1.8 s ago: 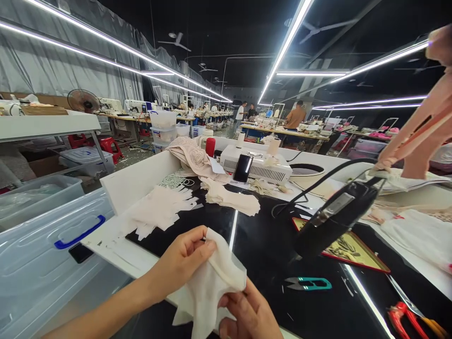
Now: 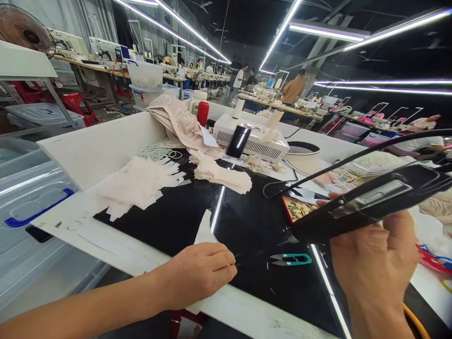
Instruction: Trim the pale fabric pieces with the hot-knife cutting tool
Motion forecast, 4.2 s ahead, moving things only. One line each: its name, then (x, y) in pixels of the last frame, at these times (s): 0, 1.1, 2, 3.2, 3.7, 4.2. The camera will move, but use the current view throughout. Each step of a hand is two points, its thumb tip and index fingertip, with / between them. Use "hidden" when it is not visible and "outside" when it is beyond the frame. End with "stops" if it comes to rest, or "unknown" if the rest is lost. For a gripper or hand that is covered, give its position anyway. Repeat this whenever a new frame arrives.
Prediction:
pale fabric piece: (205, 247) (204, 249) (206, 253) (200, 252) (203, 258) (207, 264)
left hand: (227, 267)/(237, 271) (227, 273)/(236, 271) (224, 278)/(230, 262) (210, 283)/(220, 267) (205, 284)/(221, 269) (210, 297)/(221, 271)

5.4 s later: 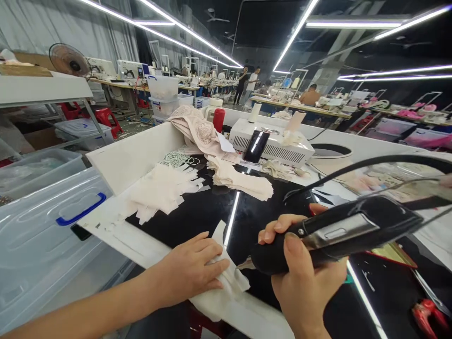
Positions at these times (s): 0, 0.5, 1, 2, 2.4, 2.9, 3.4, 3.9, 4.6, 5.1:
black hot-knife cutting tool: (333, 234) (344, 234) (338, 225) (314, 212) (304, 213) (297, 207) (296, 206) (295, 210) (293, 211) (289, 207)
left hand: (223, 283)/(227, 265) (211, 273)/(224, 261) (208, 273)/(227, 262) (213, 273)/(230, 262) (213, 273)/(229, 262) (215, 275)/(230, 262) (216, 275)/(230, 262) (213, 251)/(218, 247) (206, 246)/(213, 252) (204, 254)/(212, 254)
right hand: (282, 226)/(310, 210) (274, 226)/(302, 222) (271, 219)/(298, 217) (263, 209)/(284, 210) (260, 210)/(279, 210) (254, 205)/(274, 204) (256, 206)/(274, 205) (253, 208)/(273, 206) (254, 209)/(280, 197) (253, 205)/(279, 192)

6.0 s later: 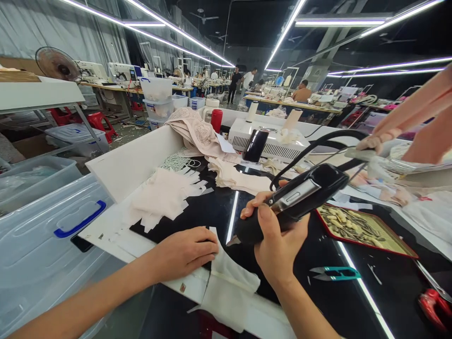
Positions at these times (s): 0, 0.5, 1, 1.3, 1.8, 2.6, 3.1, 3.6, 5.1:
black hot-knife cutting tool: (293, 202) outside stops
pale fabric piece: (227, 285) (225, 278) (252, 278) (253, 275) (227, 266) (233, 217) (244, 179) (240, 179) (245, 181)
left hand: (215, 256)/(220, 258) (217, 244)/(217, 252) (243, 241)/(234, 250) (250, 284)/(238, 261) (225, 229)/(211, 236) (211, 188)/(198, 190) (226, 168)/(225, 169) (218, 178)/(226, 178) (183, 188)/(188, 189)
right hand: (258, 203)/(278, 194) (329, 223)/(378, 205) (260, 252)/(239, 250) (242, 238)/(235, 249) (222, 248)/(214, 226) (244, 222)/(247, 234) (269, 179)/(257, 171) (265, 190)/(253, 182) unknown

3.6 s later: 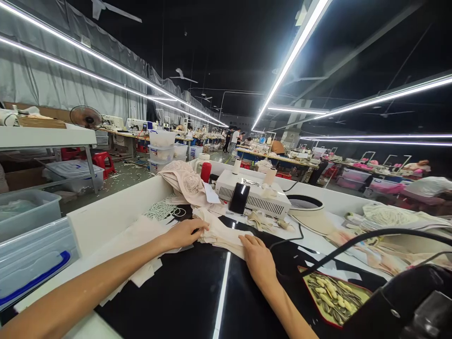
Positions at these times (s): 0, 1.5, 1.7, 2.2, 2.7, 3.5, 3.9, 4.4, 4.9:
black hot-knife cutting tool: (406, 306) (406, 306) (406, 306) (406, 306) (406, 306) (406, 306) (406, 306) (406, 306) (342, 295)
pale fabric piece: hidden (153, 255) (170, 282) outside outside outside (195, 293) (190, 324) (187, 327)
left hand: (202, 231)/(210, 231) (160, 244)/(166, 245) (172, 268)/(181, 270) (189, 301)/(184, 319) (197, 307)/(179, 326) outside (157, 293)/(156, 297) (207, 325)/(211, 327) unknown

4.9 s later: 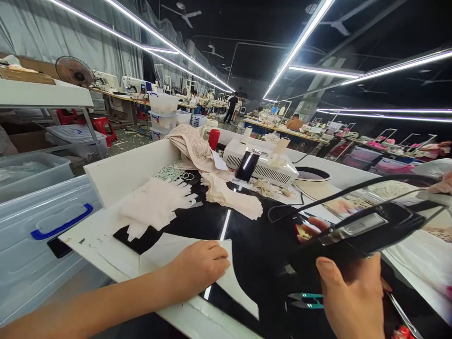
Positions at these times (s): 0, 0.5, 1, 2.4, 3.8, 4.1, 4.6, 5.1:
black hot-knife cutting tool: (357, 235) (291, 205) (287, 200) (285, 203) (279, 203) (278, 203) (330, 232) (330, 240)
pale fabric piece: (199, 259) (197, 261) (200, 260) (197, 261) (197, 260) (196, 260) (189, 247) (190, 243)
right hand: (312, 246)/(329, 230) (274, 206)/(282, 198) (274, 205)/(278, 195) (269, 209)/(274, 198) (264, 210)/(271, 198) (262, 209)/(269, 198) (292, 232)/(303, 220) (288, 238)/(299, 229)

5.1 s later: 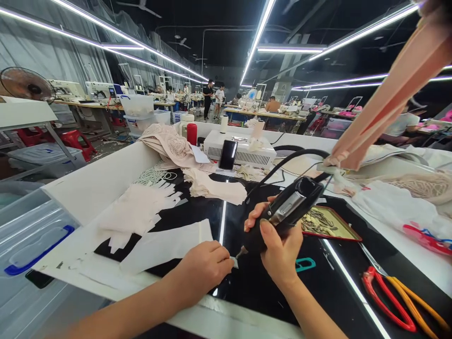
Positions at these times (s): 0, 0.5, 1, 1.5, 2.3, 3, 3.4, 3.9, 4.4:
black hot-knife cutting tool: (282, 212) (283, 212) (283, 216) (285, 212) (288, 212) (289, 219) (287, 221) (287, 225) (294, 222)
left hand: (228, 263)/(230, 269) (231, 259)/(225, 270) (226, 256)/(223, 268) (228, 258)/(224, 270) (230, 261)/(231, 266) (229, 262)/(232, 265) (224, 258)/(223, 265) (220, 255)/(220, 262) (219, 258)/(219, 265)
right hand: (259, 218)/(269, 206) (260, 219)/(268, 207) (258, 219)/(268, 207) (260, 218)/(270, 206) (261, 218)/(270, 210) (263, 224)/(273, 212) (264, 224)/(274, 211) stops

